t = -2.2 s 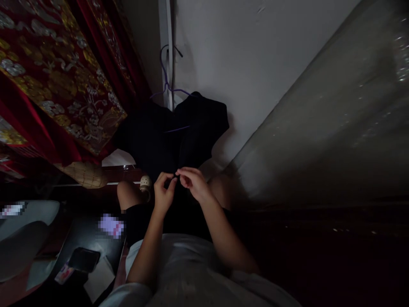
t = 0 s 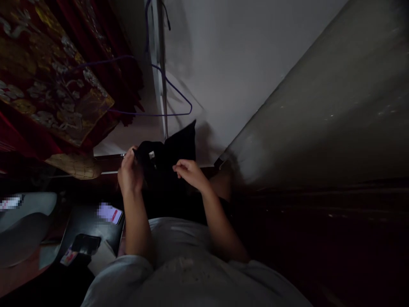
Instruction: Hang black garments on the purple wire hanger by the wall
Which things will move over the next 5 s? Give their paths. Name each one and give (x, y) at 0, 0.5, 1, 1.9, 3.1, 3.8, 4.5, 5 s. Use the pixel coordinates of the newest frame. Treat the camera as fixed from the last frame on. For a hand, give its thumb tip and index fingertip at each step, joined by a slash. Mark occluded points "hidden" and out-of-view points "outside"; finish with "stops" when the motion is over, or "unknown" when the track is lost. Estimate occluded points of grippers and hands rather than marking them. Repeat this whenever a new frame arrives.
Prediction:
black shirt: (164, 166) (176, 170) (182, 184) (165, 143) (172, 130) (170, 115) (168, 181) (158, 153)
purple wire hanger: (137, 81) (137, 81) (137, 81) (137, 81) (159, 70) (127, 55) (150, 123) (152, 103)
left hand: (136, 150)/(138, 151) (169, 153)/(171, 154) (167, 175)/(176, 177) (122, 117)/(123, 109) (122, 84)/(117, 85) (125, 65)/(119, 70) (174, 128)/(156, 138) (119, 109)/(124, 97)
right hand: (173, 166)/(177, 172) (189, 155)/(171, 164) (180, 167)/(179, 169) (177, 111)/(183, 114) unknown

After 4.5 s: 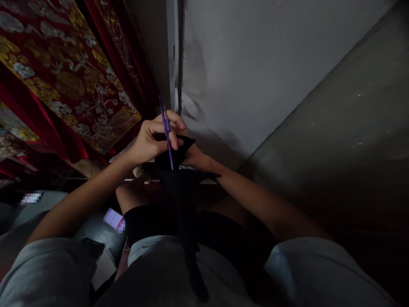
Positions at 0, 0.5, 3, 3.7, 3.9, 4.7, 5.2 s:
black shirt: (180, 192) (172, 164) (182, 142) (177, 142) (178, 140) (178, 139) (184, 160)
purple wire hanger: (167, 136) (170, 119) (178, 104) stops
left hand: (190, 143)/(172, 150) (142, 123)/(146, 113) (156, 189)/(179, 190) (186, 177)/(188, 178) (187, 160)/(187, 151) unknown
right hand: (159, 150)/(155, 129) (199, 141)/(201, 110) (186, 175)/(189, 186) (186, 109)/(188, 120) (187, 106)/(188, 119) (182, 161)/(182, 168) (204, 166)/(202, 173)

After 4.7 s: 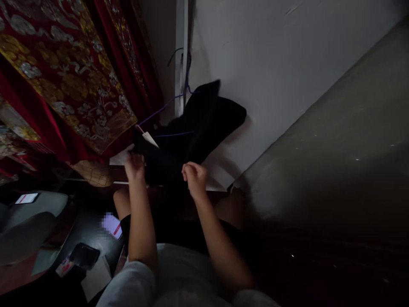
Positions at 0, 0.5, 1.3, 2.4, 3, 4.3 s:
black shirt: (182, 145) (186, 167) (184, 184) (179, 191) (186, 192) (181, 191)
right hand: (185, 167)/(185, 175) (207, 173)/(205, 180) (181, 181)/(182, 171) (174, 188)/(180, 184) (186, 163)/(189, 168) (179, 177)/(181, 175)

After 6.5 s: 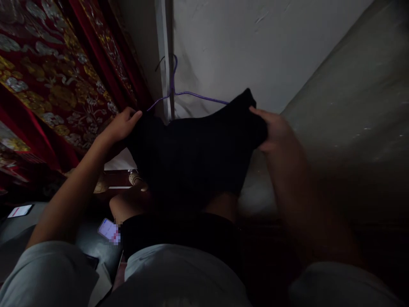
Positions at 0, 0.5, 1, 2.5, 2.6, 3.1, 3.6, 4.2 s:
black shirt: (192, 158) (201, 152) (201, 133) (184, 147) (185, 149) (176, 147) (171, 147) (171, 148)
purple wire hanger: (176, 102) (176, 99) (198, 65) (170, 100) (171, 105) (168, 108) stops
left hand: (142, 114)/(141, 115) (149, 119)/(150, 122) (143, 97)/(142, 93) (161, 158)/(168, 148) (165, 167)/(168, 160) (168, 183)/(168, 182) (173, 183)/(157, 170) (171, 184)/(162, 168)

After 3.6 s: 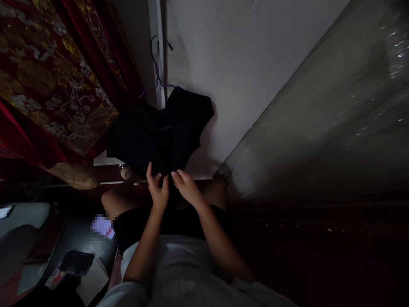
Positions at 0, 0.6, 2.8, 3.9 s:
black shirt: (165, 139) (165, 140) (171, 148) (177, 161)
left hand: (168, 175)/(151, 163) (166, 176)/(156, 160) (137, 162)/(140, 159) (158, 177)/(158, 174)
right hand: (171, 172)/(175, 180) (176, 175)/(177, 181) (176, 155)/(179, 162) (178, 117)/(176, 121)

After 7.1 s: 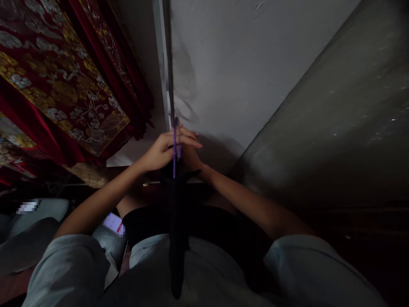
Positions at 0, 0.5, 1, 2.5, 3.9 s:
black shirt: (178, 200) (186, 138) (173, 147) (177, 136) (183, 133)
purple wire hanger: (175, 153) (201, 85) (174, 99) stops
left hand: (194, 146)/(201, 152) (116, 122)/(123, 118) (148, 158)/(146, 158) (176, 175)/(179, 176) unknown

